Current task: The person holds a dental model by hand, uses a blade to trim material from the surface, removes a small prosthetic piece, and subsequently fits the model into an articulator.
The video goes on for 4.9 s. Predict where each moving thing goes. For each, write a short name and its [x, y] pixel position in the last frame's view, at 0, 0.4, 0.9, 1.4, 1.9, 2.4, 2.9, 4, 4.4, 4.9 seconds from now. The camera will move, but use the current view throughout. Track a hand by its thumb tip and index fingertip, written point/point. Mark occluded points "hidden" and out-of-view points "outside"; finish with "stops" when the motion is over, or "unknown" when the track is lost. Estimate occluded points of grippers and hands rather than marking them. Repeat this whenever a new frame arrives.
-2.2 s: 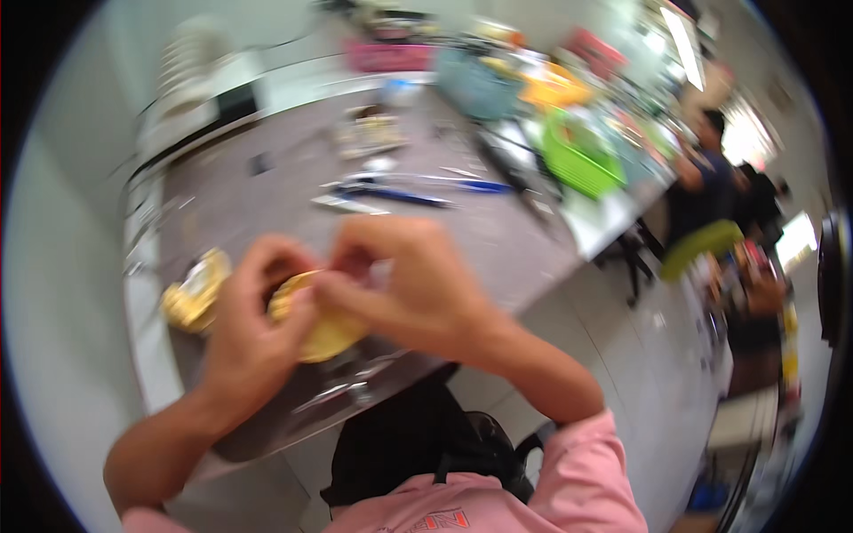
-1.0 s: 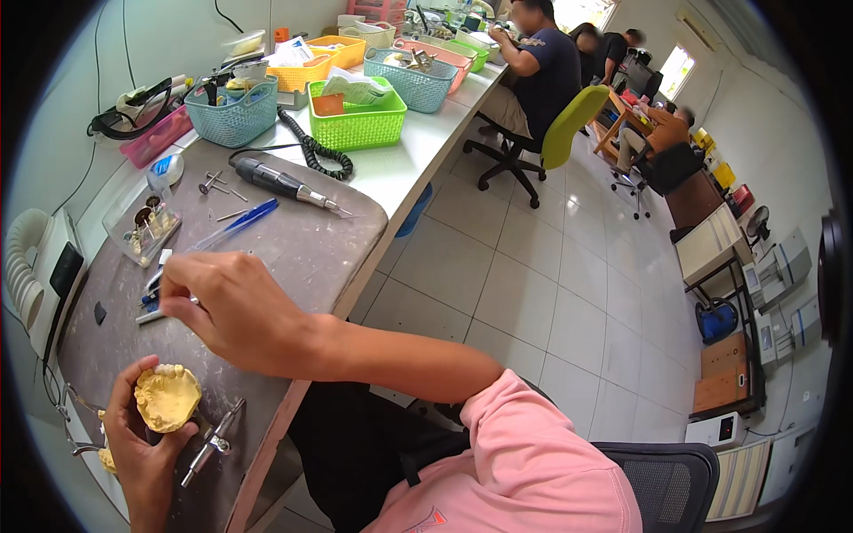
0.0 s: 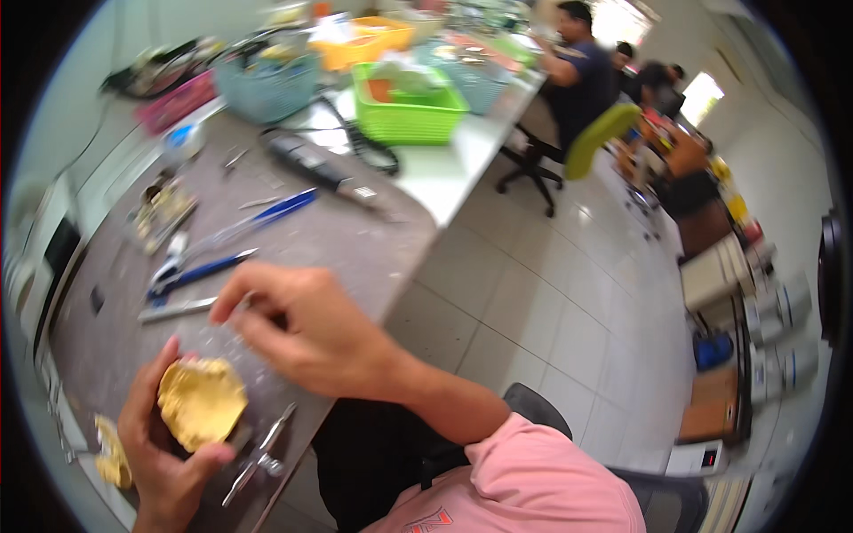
yellow upper dental model on metal articulator arm: [203, 402] [225, 379] stops
small white prosthetic teeth piece: [220, 354] [228, 351] [249, 342] [247, 340] [245, 342] [243, 340] hidden [248, 343] stops
left hand: [243, 451]/[179, 338] [253, 432]/[208, 334] [264, 428]/[213, 348] [265, 432]/[215, 347] [262, 430]/[213, 346] [264, 433]/[213, 349] [264, 431]/[214, 347] [266, 435]/[213, 347] stops
right hand: [244, 314]/[232, 311] [241, 305]/[244, 306] [237, 325]/[244, 325] [237, 336]/[244, 334] stops

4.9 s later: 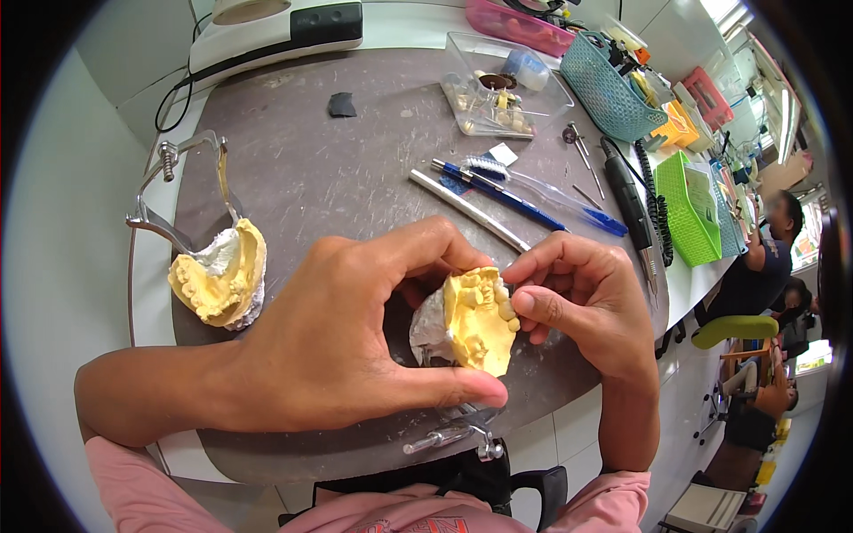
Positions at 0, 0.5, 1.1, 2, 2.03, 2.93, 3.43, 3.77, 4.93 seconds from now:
yellow upper dental model on metal articulator arm: [476, 321] [480, 320] [491, 292] [486, 299] [485, 299] [484, 315] [486, 309] [518, 269] [530, 290]
small white prosthetic teeth piece: [504, 298] [511, 294] [505, 306] [491, 333] [490, 333] [488, 350] [489, 350] [498, 308] [506, 278]
left hand: [476, 409]/[473, 278] [478, 407]/[477, 276] [483, 370]/[536, 238] [469, 351]/[522, 226] [468, 351]/[521, 226] [454, 353]/[529, 251] [473, 367]/[531, 236] [498, 333]/[463, 219] [484, 311]/[479, 274]
right hand: [511, 297]/[506, 279] [520, 288]/[510, 276] [554, 251]/[485, 209] [474, 355]/[528, 242] [473, 355]/[526, 244] [498, 339]/[527, 257] [501, 338]/[536, 263] [499, 316]/[580, 246] [476, 376]/[586, 244]

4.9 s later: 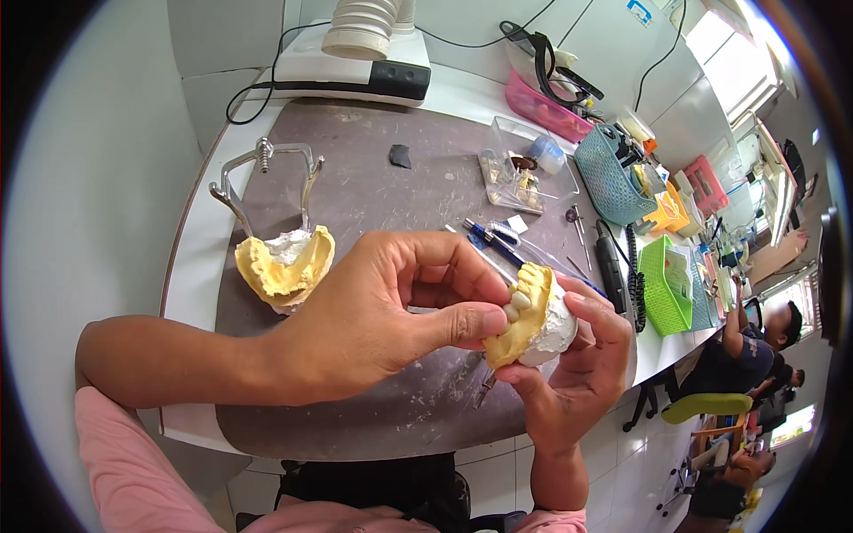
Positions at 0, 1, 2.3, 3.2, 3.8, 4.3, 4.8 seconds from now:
yellow upper dental model on metal articulator arm: [529, 318] [527, 319] [523, 324] [517, 352] [487, 324] [497, 332] [496, 348]
small white prosthetic teeth piece: [516, 305] [513, 308] [508, 314] [515, 355] [492, 321] [478, 302] [483, 312]
left hand: [501, 323]/[497, 302] [501, 320]/[498, 305] [505, 307]/[491, 311] [495, 370]/[520, 332] [467, 291]/[490, 274] [474, 316]/[471, 304] [476, 317]/[473, 314]
right hand: [482, 379]/[571, 292] [476, 376]/[567, 298] [480, 388]/[563, 293] [524, 404]/[551, 286] [575, 292]/[489, 294] [485, 386]/[507, 300] [479, 398]/[520, 311]

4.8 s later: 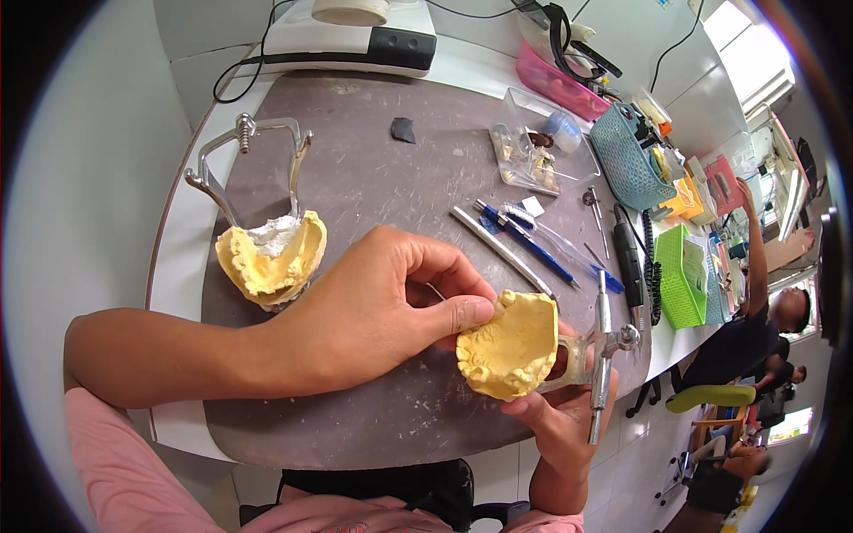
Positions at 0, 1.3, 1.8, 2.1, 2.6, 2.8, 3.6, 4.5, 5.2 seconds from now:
yellow upper dental model on metal articulator arm: [509, 345] [512, 348] [502, 350] [501, 353] [494, 356] [496, 352] [514, 342] [518, 339] [487, 351]
left hand: [490, 314]/[484, 307] [494, 321]/[485, 316] [484, 323]/[479, 313] [487, 325]/[482, 312] [483, 331]/[477, 316] [484, 326]/[476, 312] [489, 304]/[482, 295] [490, 306]/[479, 308] [478, 324]/[469, 316]
right hand: [490, 403]/[535, 303] [498, 404]/[538, 306] [484, 410]/[527, 312] [483, 403]/[531, 304] [478, 403]/[519, 309] [478, 406]/[520, 307] [495, 397]/[535, 308] [510, 391]/[538, 302] [480, 405]/[521, 306]

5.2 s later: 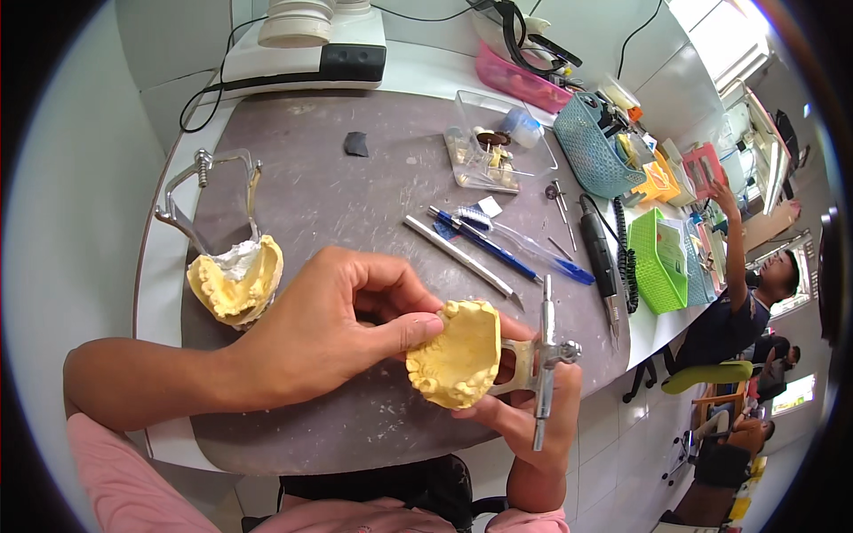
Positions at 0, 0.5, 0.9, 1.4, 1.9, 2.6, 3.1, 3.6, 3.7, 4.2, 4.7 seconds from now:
yellow upper dental model on metal articulator arm: [454, 354] [471, 363] [469, 370] [463, 372] [464, 371] [464, 372] [465, 372] [464, 372] [463, 373] [474, 373] [479, 376]
right hand: [450, 407]/[487, 309] [433, 416]/[499, 333] [426, 418]/[512, 352] [417, 427]/[498, 354] [419, 427]/[506, 349] [418, 430]/[500, 351] [421, 426]/[502, 349] [416, 430]/[498, 348] [416, 431]/[499, 348] [456, 423]/[522, 342] [463, 432]/[528, 341]

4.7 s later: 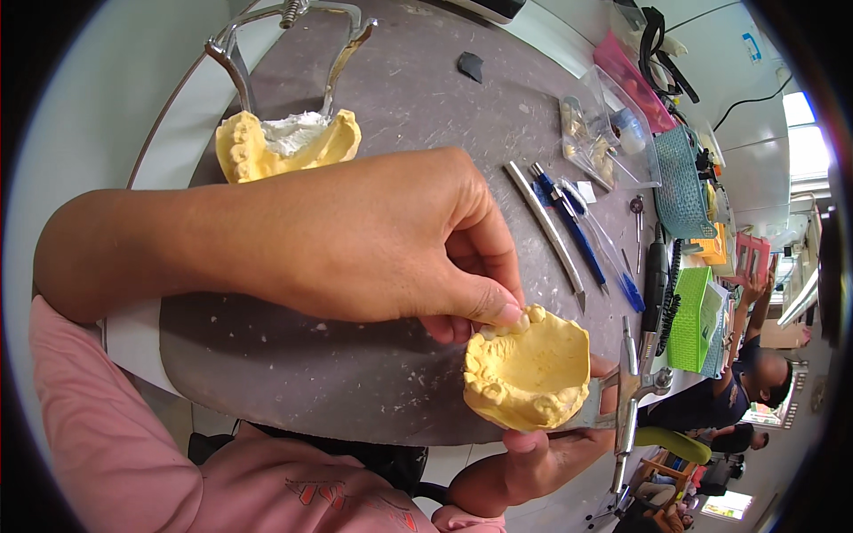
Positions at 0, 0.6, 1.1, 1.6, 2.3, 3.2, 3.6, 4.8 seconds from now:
yellow upper dental model on metal articulator arm: [528, 370] [528, 374] [527, 379] [524, 378] [511, 377] [507, 377] [507, 376] [486, 346]
small white prosthetic teeth piece: [521, 321] [517, 325] [518, 328] [519, 324] [516, 325] [514, 324] hidden [503, 289]
left hand: [517, 324]/[507, 316] [507, 330]/[501, 320] [504, 338]/[499, 323] [513, 321]/[507, 319] [511, 330]/[507, 314] [508, 333]/[498, 319] unknown
right hand: [503, 436]/[580, 346] [508, 436]/[584, 352] [508, 444]/[589, 361] [488, 427]/[585, 360] [458, 404]/[530, 348] [454, 399]/[552, 339] [461, 398]/[562, 338] [413, 395]/[514, 335]

